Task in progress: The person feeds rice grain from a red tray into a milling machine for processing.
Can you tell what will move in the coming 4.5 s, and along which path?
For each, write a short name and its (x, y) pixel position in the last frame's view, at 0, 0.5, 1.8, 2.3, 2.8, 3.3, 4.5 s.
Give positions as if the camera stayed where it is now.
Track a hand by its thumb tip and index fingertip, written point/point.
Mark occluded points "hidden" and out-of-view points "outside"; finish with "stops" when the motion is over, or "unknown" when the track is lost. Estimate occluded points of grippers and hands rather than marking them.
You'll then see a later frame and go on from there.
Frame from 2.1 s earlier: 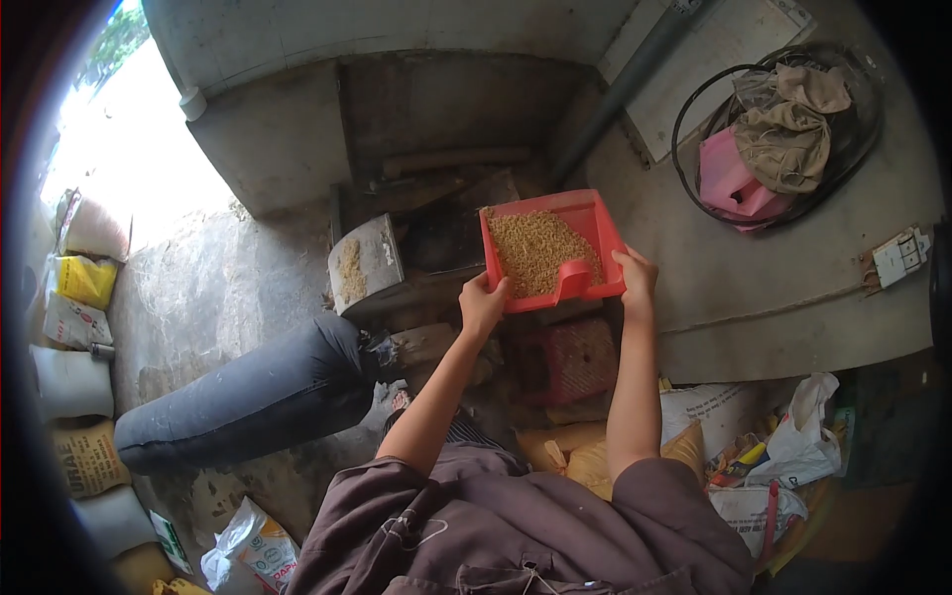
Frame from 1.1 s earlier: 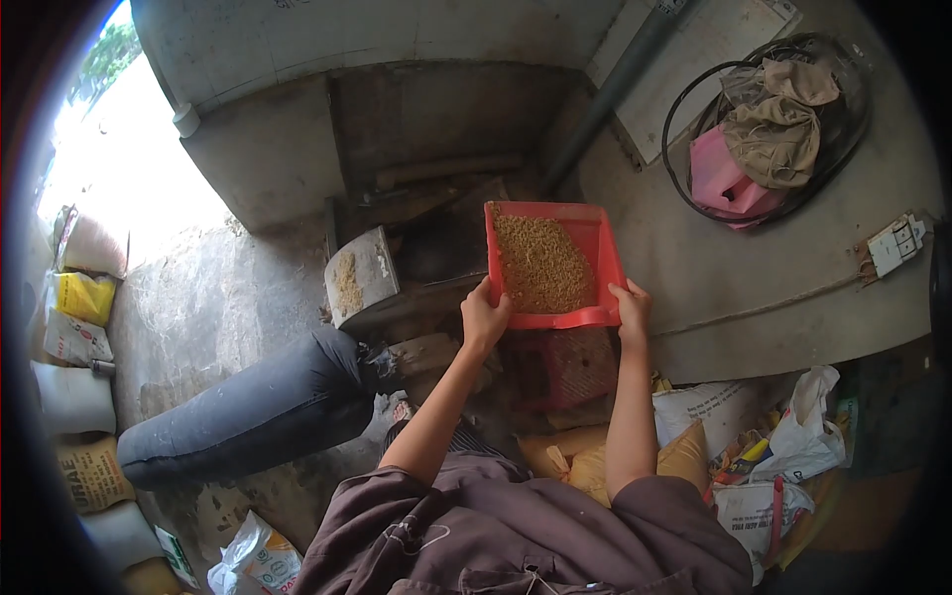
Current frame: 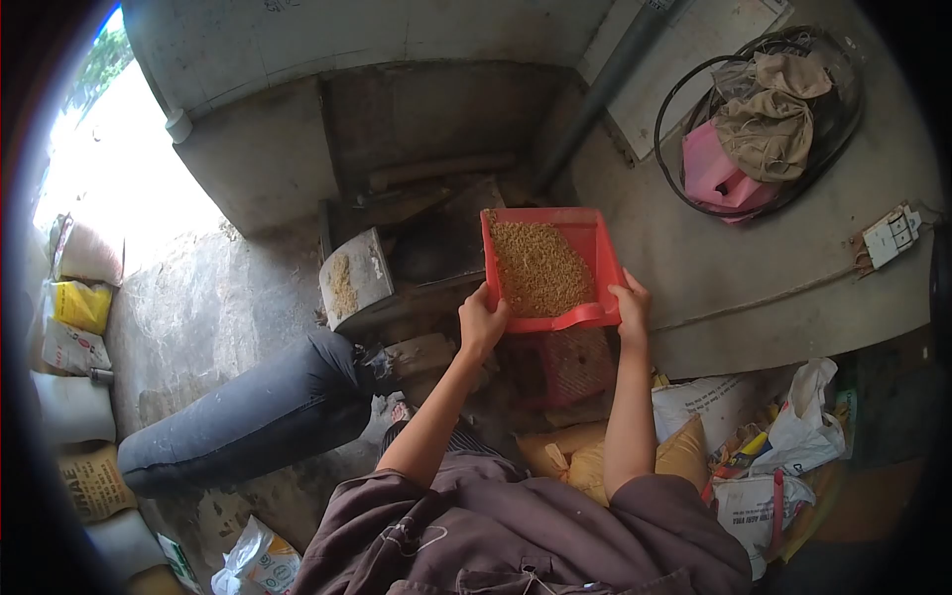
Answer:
red plastic scoop tray: (550, 269) (548, 269) (529, 249) (531, 245) (524, 251) (531, 253) (542, 266)
left hand: (502, 299)/(496, 287) (498, 302)/(492, 285) (475, 274)/(476, 274) (474, 274)/(479, 279) (477, 278)/(470, 271) (484, 281)/(476, 261) (494, 294)/(488, 277)
right hand: (612, 284)/(616, 267) (610, 274)/(616, 261) (591, 253)/(598, 234) (593, 252)/(603, 234) (588, 263)/(596, 246) (589, 279)/(597, 263) (602, 286)/(611, 268)

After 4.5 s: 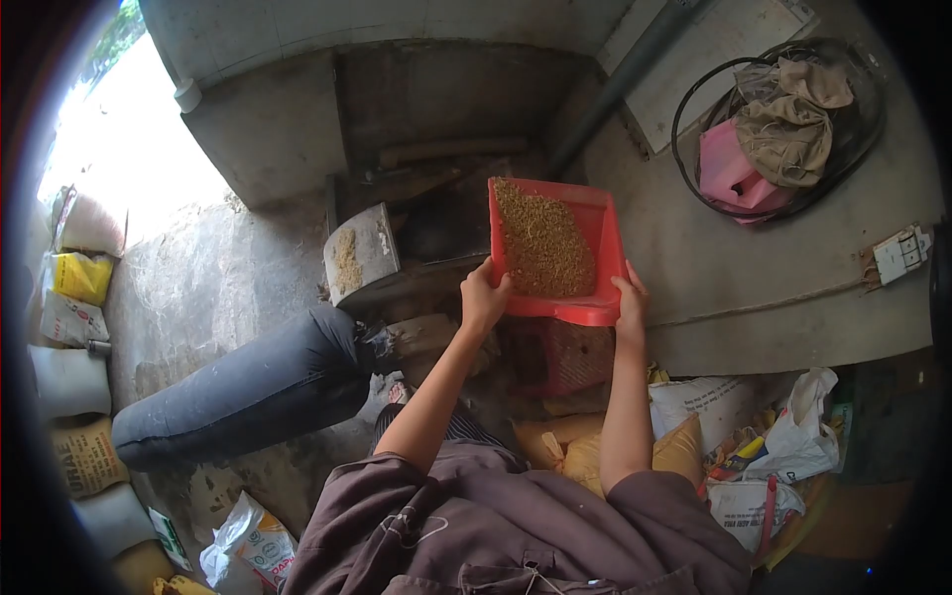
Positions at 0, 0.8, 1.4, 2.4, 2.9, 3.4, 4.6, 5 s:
left hand: (507, 275)/(501, 257) (499, 266)/(496, 259) (497, 255)/(494, 253) stops
right hand: (616, 275)/(625, 258) (617, 263)/(625, 246) (612, 260)/(619, 243) (614, 255)/(620, 239) stops

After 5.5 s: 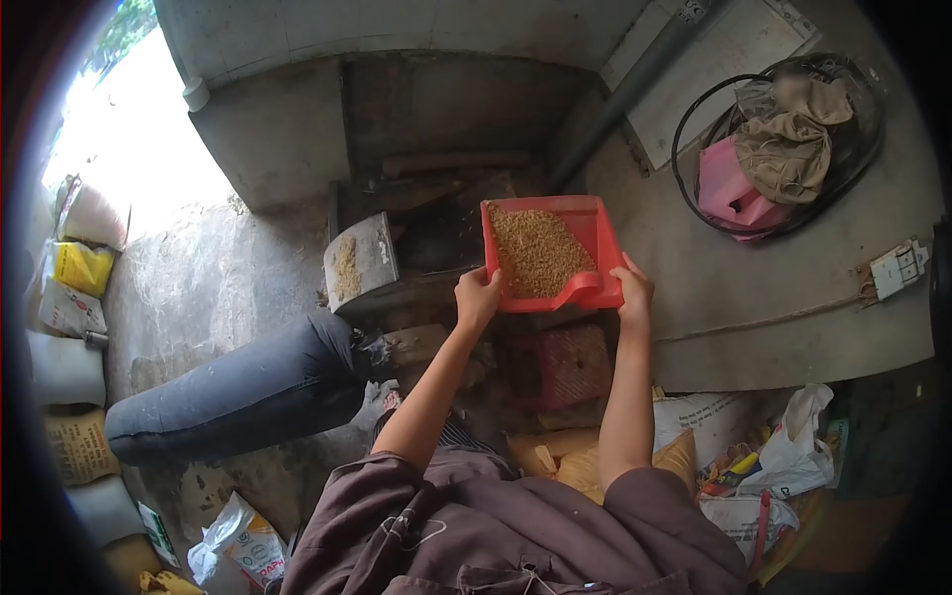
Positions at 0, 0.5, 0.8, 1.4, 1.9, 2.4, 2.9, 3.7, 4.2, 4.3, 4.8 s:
red plastic scoop tray: (550, 253) (550, 251) (547, 253) (545, 255) (552, 240) (557, 239) (578, 237) (572, 231) stops
left hand: (500, 269)/(497, 268) (497, 271)/(492, 268) (494, 272)/(490, 267) (500, 274)/(493, 274) (501, 269)/(501, 265) (526, 273)/(511, 264) (534, 243)/(531, 232) (528, 223)/(527, 219) (524, 223)/(523, 215) (536, 237)/(536, 229) (539, 232)/(539, 224)
right hand: (615, 268)/(622, 251) (612, 272)/(618, 255) (610, 270)/(617, 253) (612, 270)/(618, 251) (597, 303)/(634, 292) (620, 275)/(614, 283) (622, 262)/(620, 275) (617, 251)/(617, 264) stops

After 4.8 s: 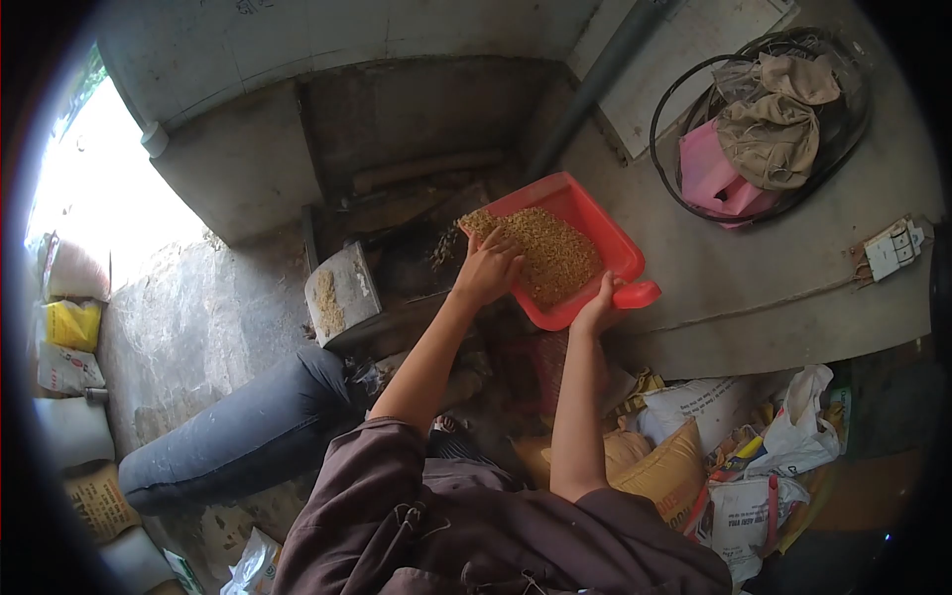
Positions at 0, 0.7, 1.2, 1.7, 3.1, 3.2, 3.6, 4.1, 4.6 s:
left hand: (519, 258)/(519, 248) (519, 255)/(517, 245) (527, 258)/(524, 246) (521, 280)/(517, 260) (386, 559)/(378, 526) (391, 562)/(384, 525) (407, 570)/(391, 529) (408, 570)/(400, 529) (409, 568)/(402, 530)
right hand: (608, 271)/(607, 283) (613, 274)/(611, 286) stops

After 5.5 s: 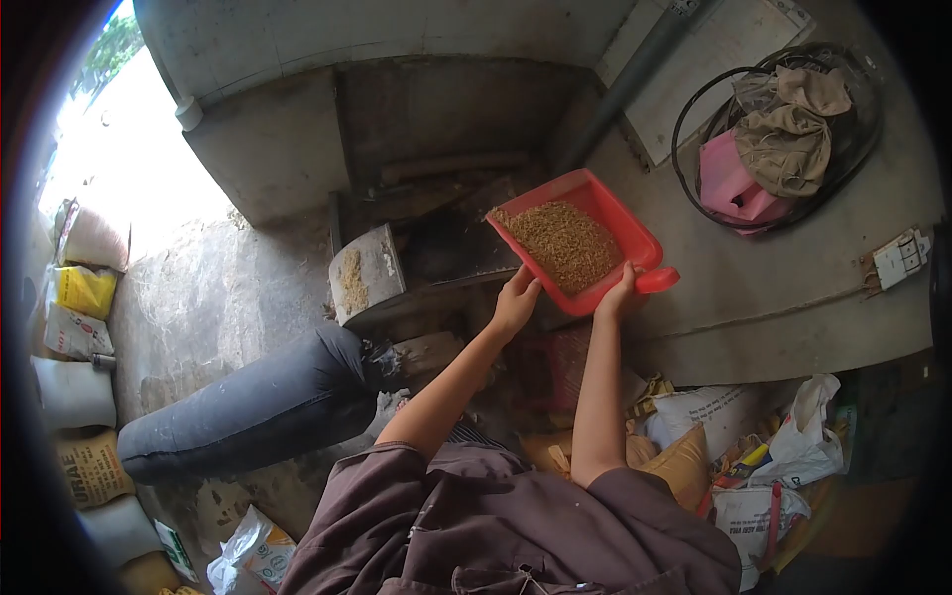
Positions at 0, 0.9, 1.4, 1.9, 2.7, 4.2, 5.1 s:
left hand: (538, 277)/(537, 257) (540, 273)/(543, 258) (543, 269)/(542, 253) (545, 270)/(544, 264) (548, 271)/(546, 262) (554, 272)/(550, 273) (554, 274)/(549, 273)
right hand: (631, 262)/(628, 271) (632, 257)/(629, 268) (631, 253)/(630, 266) (631, 253)/(631, 262) (625, 252)/(635, 254) (625, 246)/(637, 248) (624, 246)/(642, 242)

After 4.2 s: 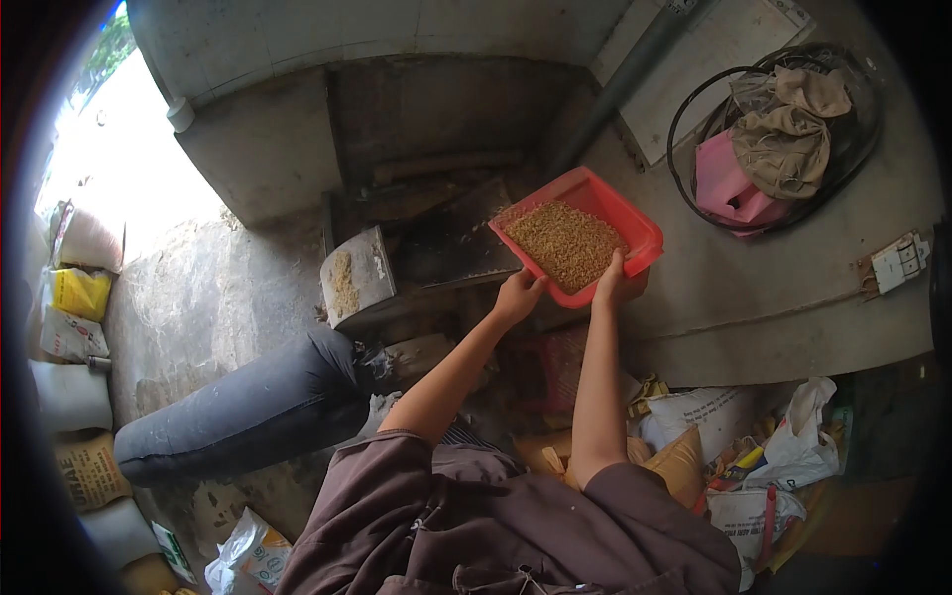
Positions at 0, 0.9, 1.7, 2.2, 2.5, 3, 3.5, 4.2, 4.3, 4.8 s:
right hand: (619, 250)/(630, 252) (617, 250)/(635, 246) (623, 249)/(628, 256) (624, 253)/(629, 258) (624, 253)/(629, 259) (631, 262)/(632, 269) (627, 259)/(629, 267) (630, 265)/(629, 271) (631, 266)/(629, 271) (623, 256)/(626, 262)

